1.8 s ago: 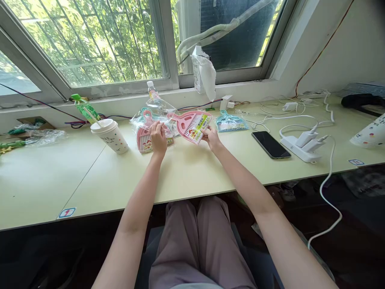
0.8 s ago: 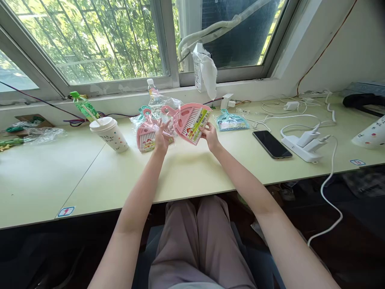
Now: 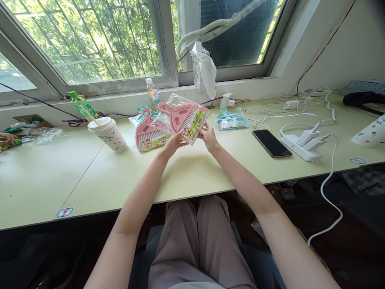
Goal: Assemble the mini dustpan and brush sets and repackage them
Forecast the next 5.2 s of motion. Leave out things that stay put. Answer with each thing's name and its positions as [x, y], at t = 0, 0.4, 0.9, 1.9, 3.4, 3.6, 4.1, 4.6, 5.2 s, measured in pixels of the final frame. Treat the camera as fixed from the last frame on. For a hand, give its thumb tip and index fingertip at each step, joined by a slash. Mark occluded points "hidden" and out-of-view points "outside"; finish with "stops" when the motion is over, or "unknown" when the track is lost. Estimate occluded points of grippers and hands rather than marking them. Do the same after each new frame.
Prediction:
pink dustpan and brush set with label: [187, 120] [189, 119] [190, 117] [187, 122] hidden [181, 127] [186, 129] stops
clear plastic bag: [183, 114] [188, 116] [191, 117] [188, 122] hidden [183, 130] [188, 131] stops
left hand: [184, 130]/[189, 130] [186, 129]/[190, 127] [195, 134]/[198, 131] [188, 135]/[184, 131] unknown
right hand: [194, 126]/[198, 124] [195, 126]/[199, 124] [196, 125]/[200, 124] [193, 129]/[198, 127] [214, 122]/[209, 123] [210, 127]/[208, 118] [205, 123]/[205, 125] [205, 123]/[204, 124] [203, 129]/[201, 126]

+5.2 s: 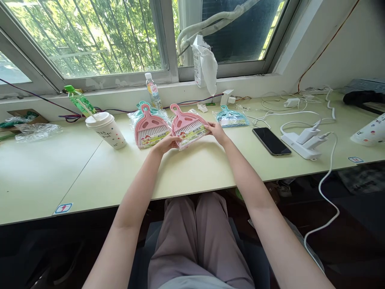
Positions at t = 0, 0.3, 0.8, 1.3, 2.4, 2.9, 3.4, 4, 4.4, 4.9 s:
left hand: [183, 140]/[182, 135] [184, 132]/[178, 123] [182, 131]/[178, 124] [186, 132]/[181, 127] [185, 134]/[181, 124] [185, 135]/[181, 124] [184, 136]/[181, 123] [184, 136]/[182, 125] [184, 137]/[183, 125] [180, 134]/[177, 125]
right hand: [203, 126]/[201, 123] [206, 124]/[205, 122] [207, 122]/[205, 118] [206, 120]/[204, 116] [199, 125]/[202, 119] [193, 129]/[203, 118] [199, 127]/[202, 117] [201, 123]/[204, 117] stops

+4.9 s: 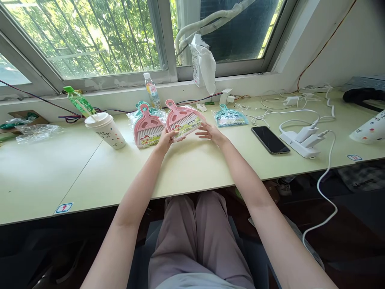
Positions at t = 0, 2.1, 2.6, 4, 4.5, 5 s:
pink dustpan and brush set with label: [183, 120] [226, 113] stops
clear plastic bag: [184, 122] [226, 114] stops
pink mini dustpan: [148, 128] [148, 128] [150, 126] [180, 121] [170, 121] [172, 121]
pink mini brush with white bristles: [149, 129] [149, 129] [150, 127] [180, 123] [171, 121] [173, 121]
clear plastic bag: hidden [151, 129] [151, 128] [182, 124] [176, 118] [177, 118]
colorful paper label card: [150, 140] [150, 140] [145, 142] [186, 133] [182, 127] [182, 127]
left hand: [179, 133]/[176, 124] [181, 132]/[183, 129] [175, 141]/[169, 136] [172, 121]/[174, 123] [165, 121]/[165, 120] [165, 121]/[166, 120]
right hand: [200, 121]/[197, 123] [239, 117]/[234, 121] [222, 115]/[220, 123] [195, 119]/[194, 118] [189, 121]/[189, 127] [190, 123]/[190, 129]

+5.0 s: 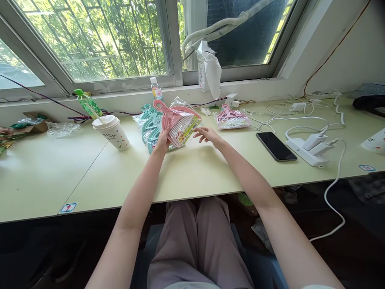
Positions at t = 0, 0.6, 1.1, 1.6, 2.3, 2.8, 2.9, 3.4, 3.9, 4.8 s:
pink mini dustpan: [176, 124] [168, 120] [185, 122] [189, 123] [189, 123] [194, 121] [194, 121] [193, 122] [186, 133] [198, 120]
pink mini brush with white bristles: [177, 124] [169, 120] [186, 123] [190, 124] [190, 124] [194, 123] [195, 123] [194, 124] [187, 133] [198, 122]
clear plastic bag: [182, 121] [170, 117] [186, 116] [190, 116] [190, 117] [195, 117] [195, 117] [188, 115] [168, 114] [155, 122]
colorful paper label card: [187, 131] [213, 144] [215, 148] stops
left hand: [170, 125]/[171, 123] [158, 122]/[161, 120] [176, 124]/[176, 119] [181, 127]/[177, 119] [170, 121]/[177, 123] [190, 142]/[190, 146] [189, 142]/[189, 145] [183, 136]/[184, 132] [160, 126]/[163, 125] [166, 127]/[173, 125]
right hand: [194, 127]/[194, 133] [215, 142]/[224, 143] [198, 128]/[201, 131] [203, 128]/[205, 127] [199, 127]/[204, 121] [205, 127]/[208, 121] [205, 127]/[209, 121] [206, 126]/[207, 121] [199, 132]/[198, 126] [211, 124]/[212, 119]

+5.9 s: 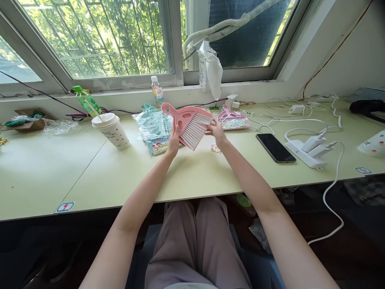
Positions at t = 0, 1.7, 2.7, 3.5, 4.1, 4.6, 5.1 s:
pink mini dustpan: [191, 125] [190, 135] [181, 119] [204, 152] [202, 149] [214, 153] [215, 153]
pink mini brush with white bristles: [191, 126] [195, 134] [230, 119] [227, 144] [233, 131] [214, 151] [214, 152]
left hand: [179, 124]/[179, 122] [186, 129]/[190, 128] [163, 118]/[166, 130] [190, 140]/[186, 145] [186, 141]/[184, 148] [196, 144]/[195, 142] [193, 145]/[197, 144]
right hand: [206, 124]/[206, 118] [194, 127]/[198, 127] [225, 108]/[227, 114] [223, 139]/[227, 136] [230, 123]/[234, 122] [206, 144]/[208, 144] [203, 147]/[204, 145]

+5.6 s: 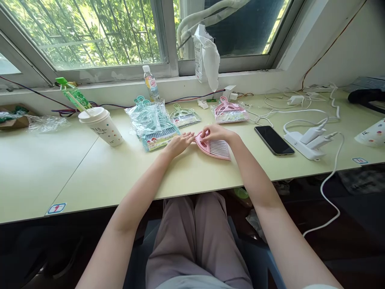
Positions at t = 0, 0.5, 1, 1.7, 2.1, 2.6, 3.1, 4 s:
pink mini dustpan: [212, 148] [213, 147] [213, 147] [213, 147] [215, 148] [213, 147] [213, 147] [198, 130]
pink mini brush with white bristles: [212, 146] [213, 146] [213, 146] [213, 146] [215, 146] [213, 146] [213, 146] [200, 129]
left hand: [188, 140]/[195, 138] [191, 141]/[195, 139] [190, 142]/[195, 138] [191, 141]/[195, 139] [193, 142]/[198, 139] [192, 143]/[199, 142] [191, 143]/[197, 142] [198, 132]/[196, 120]
right hand: [201, 142]/[202, 140] [202, 143]/[203, 142] [200, 143]/[202, 142] [200, 143]/[203, 142] [201, 142]/[202, 141] [201, 142]/[202, 141] [201, 142]/[202, 141] [197, 120]/[202, 120]

